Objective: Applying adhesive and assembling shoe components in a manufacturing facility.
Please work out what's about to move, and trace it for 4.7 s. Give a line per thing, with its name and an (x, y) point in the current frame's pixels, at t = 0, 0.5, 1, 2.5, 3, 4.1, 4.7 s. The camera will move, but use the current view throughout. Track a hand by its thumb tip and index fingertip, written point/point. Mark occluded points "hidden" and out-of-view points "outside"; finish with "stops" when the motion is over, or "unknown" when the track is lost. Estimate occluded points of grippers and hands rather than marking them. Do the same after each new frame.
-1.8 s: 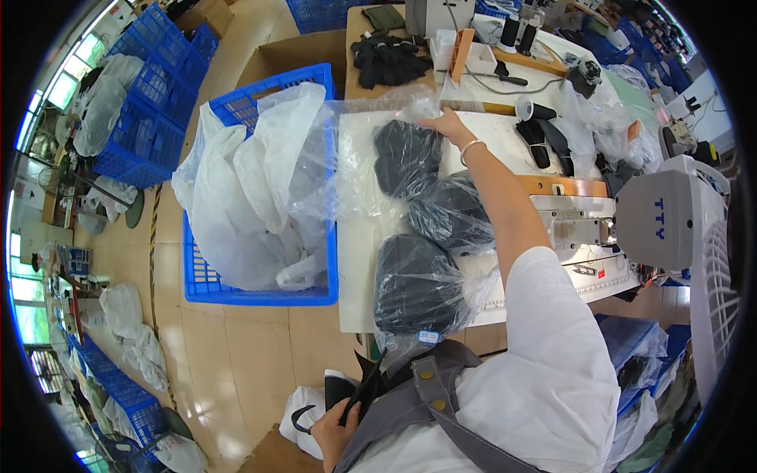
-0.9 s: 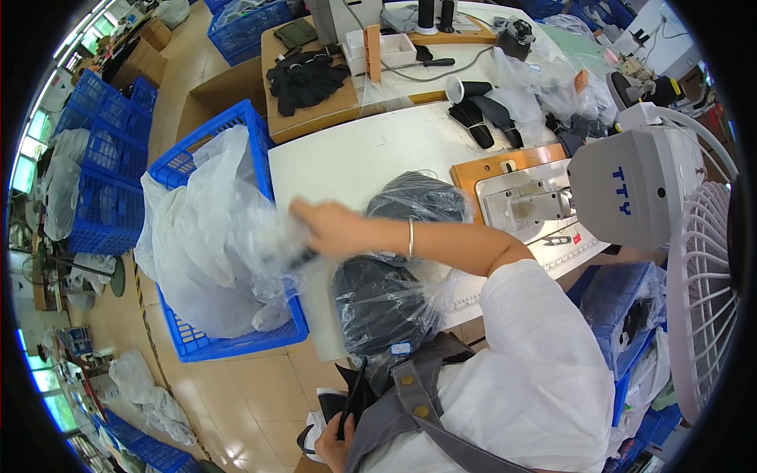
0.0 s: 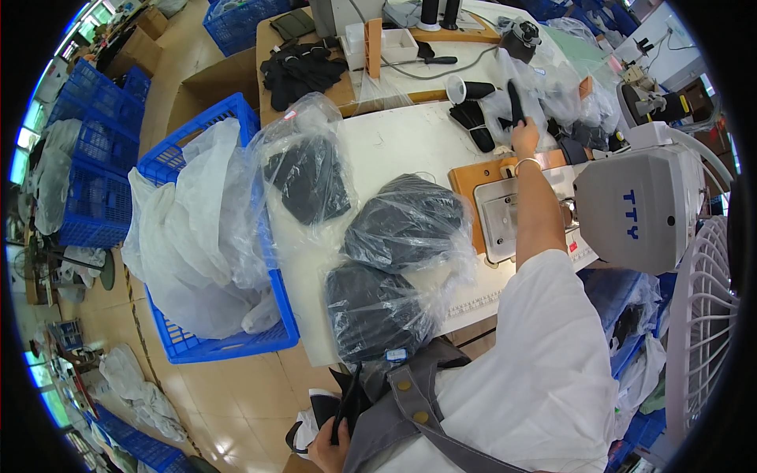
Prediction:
black shoe upper with white trim: (343, 404) (346, 404) (348, 407) (332, 436) (269, 464) (344, 298) (334, 312)
banded bundle of dark fabric pieces: (516, 106) (550, 91) (498, 114) (297, 413) (349, 288) (472, 221) (430, 116)
left hand: (344, 422)/(338, 419) (346, 423)/(338, 420) (351, 425)/(343, 420) (302, 447)/(305, 436) (226, 472)/(221, 459) (380, 337)/(391, 321) (371, 340)/(371, 330)
right hand: (516, 124)/(518, 119) (542, 107)/(547, 105) (505, 133)/(511, 124) (305, 388)/(289, 377) (373, 285)/(344, 263) (499, 216)/(480, 205) (393, 342)/(379, 333)

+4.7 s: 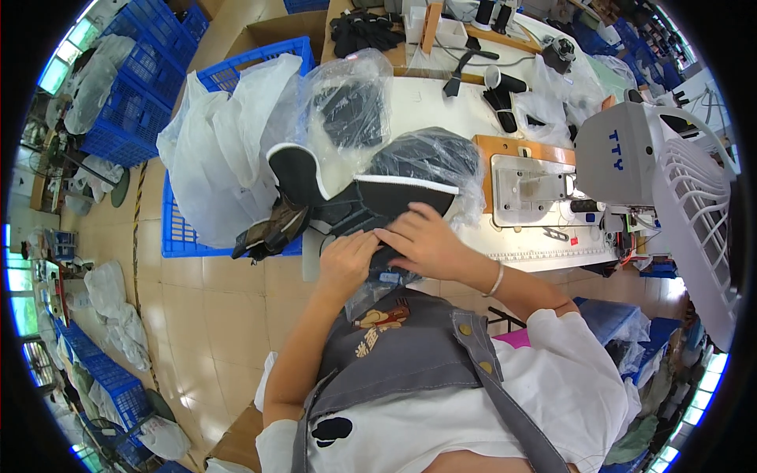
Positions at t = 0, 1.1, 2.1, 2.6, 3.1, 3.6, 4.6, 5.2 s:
black shoe upper with white trim: (349, 207) (323, 229) (297, 316) (291, 355) (285, 365) (267, 348) (316, 329) (336, 391)
left hand: (374, 249)/(377, 236) (345, 265)/(343, 257) (331, 346)/(326, 348) (339, 377)/(316, 379) (332, 371)/(315, 373) (311, 347)/(301, 340) (286, 330)/(286, 332) (316, 373)/(316, 375)
right hand: (395, 252)/(385, 233) (374, 262)/(368, 251) (347, 354)/(346, 333) (324, 384)/(323, 372) (324, 376)/(325, 361) (320, 349)/(313, 333) (314, 327)/(323, 313) (350, 405)/(359, 396)

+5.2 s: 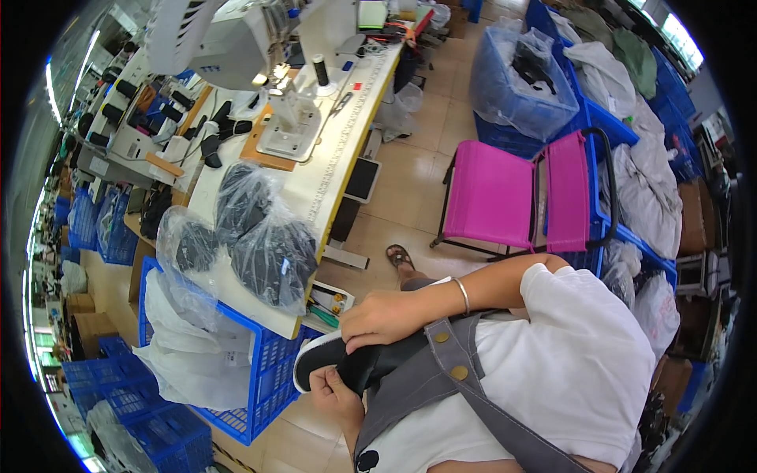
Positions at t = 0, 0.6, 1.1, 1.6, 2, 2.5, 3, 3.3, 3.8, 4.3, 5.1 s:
black shoe upper with white trim: (347, 362) (411, 330) (454, 284) (470, 249) (458, 297) (443, 395) (415, 472) outside (281, 472) (228, 470) (150, 432)
left hand: (327, 370)/(334, 372) (387, 331)/(387, 330) (427, 292)/(429, 298) (459, 283)/(464, 288) (479, 298)/(475, 302) (454, 386)/(452, 383) (429, 468)/(430, 464) outside outside outside (162, 447)/(165, 447)
right hand: (353, 356)/(353, 343) (424, 317)/(424, 304) (458, 271)/(452, 262) (490, 258)/(485, 250) (480, 273)/(478, 271) (443, 378)/(440, 374) (425, 472)/(419, 467) outside outside outside (156, 446)/(155, 442)

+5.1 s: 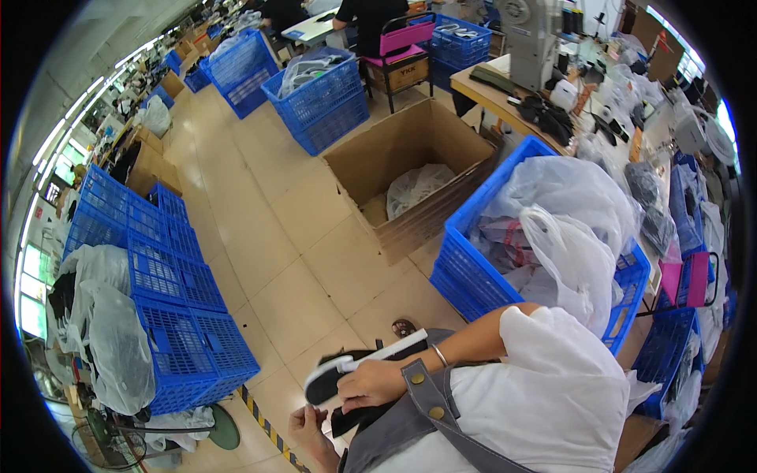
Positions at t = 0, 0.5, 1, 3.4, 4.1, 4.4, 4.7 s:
black shoe upper with white trim: (349, 378) (268, 239) (231, 162) (244, 206) (188, 139) (176, 121) (167, 123)
small black fabric patch: hidden (340, 186) (340, 186) (341, 144) (200, 92) (180, 95) (176, 110)
left hand: (306, 408)/(311, 410) (225, 287)/(228, 290) (219, 179)/(220, 177) (228, 205)/(234, 212) (175, 139)/(174, 148) (163, 126)/(164, 132) (157, 129)/(158, 134)
right hand: (350, 416)/(351, 404) (260, 269)/(271, 262) (226, 170)/(233, 168) (338, 139)/(341, 140) (196, 80)/(199, 80) (176, 84)/(178, 84) (172, 100)/(174, 100)

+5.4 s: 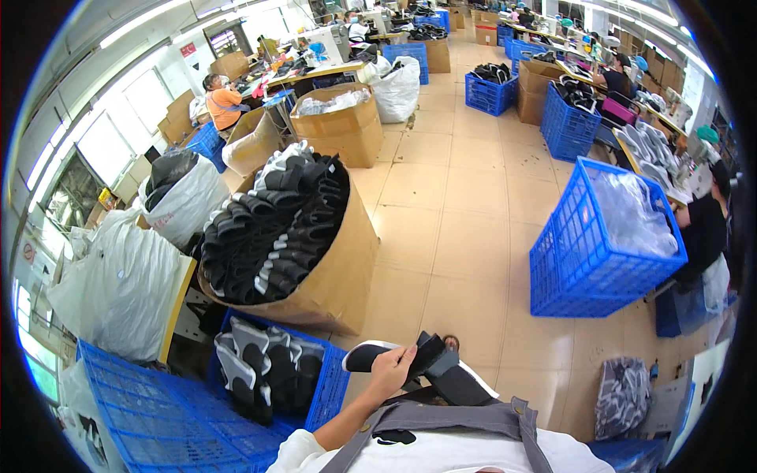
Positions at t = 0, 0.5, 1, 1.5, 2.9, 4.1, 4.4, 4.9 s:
black shoe upper with white trim: (428, 364) (427, 219) (397, 129) (353, 104) (289, 94) (204, 135) (190, 139) (171, 147)
small black fabric patch: (479, 295) (447, 187) (400, 117) (358, 95) hidden (201, 128) (189, 132) (175, 139)
left hand: (415, 348)/(409, 359) (413, 207)/(411, 215) (398, 124)/(396, 127) (355, 104)/(356, 107) (280, 103)/(283, 104) (197, 145)/(200, 144) (183, 148)/(186, 148) (120, 163)/(124, 167)
right hand: (535, 416)/(537, 417) (457, 185)/(454, 187) (402, 121)/(404, 121) (363, 96)/(364, 95) (291, 88)/(292, 88) (203, 128)/(203, 127) (191, 132)/(191, 131) (176, 139)/(177, 138)

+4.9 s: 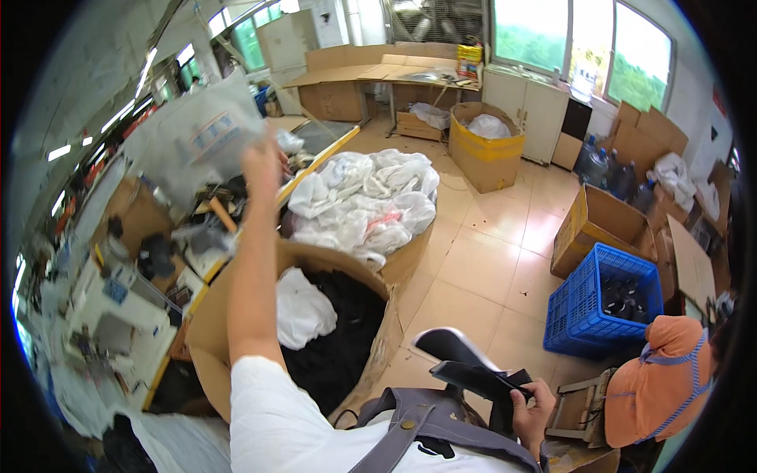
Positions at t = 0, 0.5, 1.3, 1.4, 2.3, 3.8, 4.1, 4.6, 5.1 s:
black shoe upper with white trim: (475, 372) (553, 218) (512, 113) (507, 111) (440, 89) (369, 45) (372, 51) (382, 75) (383, 73)
small black fabric patch: (518, 380) (535, 220) (520, 113) (517, 112) (423, 85) (394, 54) (399, 64) (404, 82) (395, 76)
left hand: (276, 134)/(285, 162) (474, 214)/(482, 205) (505, 118)/(505, 119) (500, 115)/(499, 117) (426, 89)/(427, 93) (370, 29)/(368, 31) (383, 53)/(381, 53) (388, 84)/(387, 85) (393, 79)/(392, 80)
right hand: (511, 391)/(521, 392) (550, 233)/(555, 234) (525, 115)/(525, 117) (523, 114)/(523, 114) (435, 89)/(432, 85) (395, 54)/(392, 56) (399, 64)/(400, 66) (407, 81)/(408, 81) (394, 76)/(395, 74)

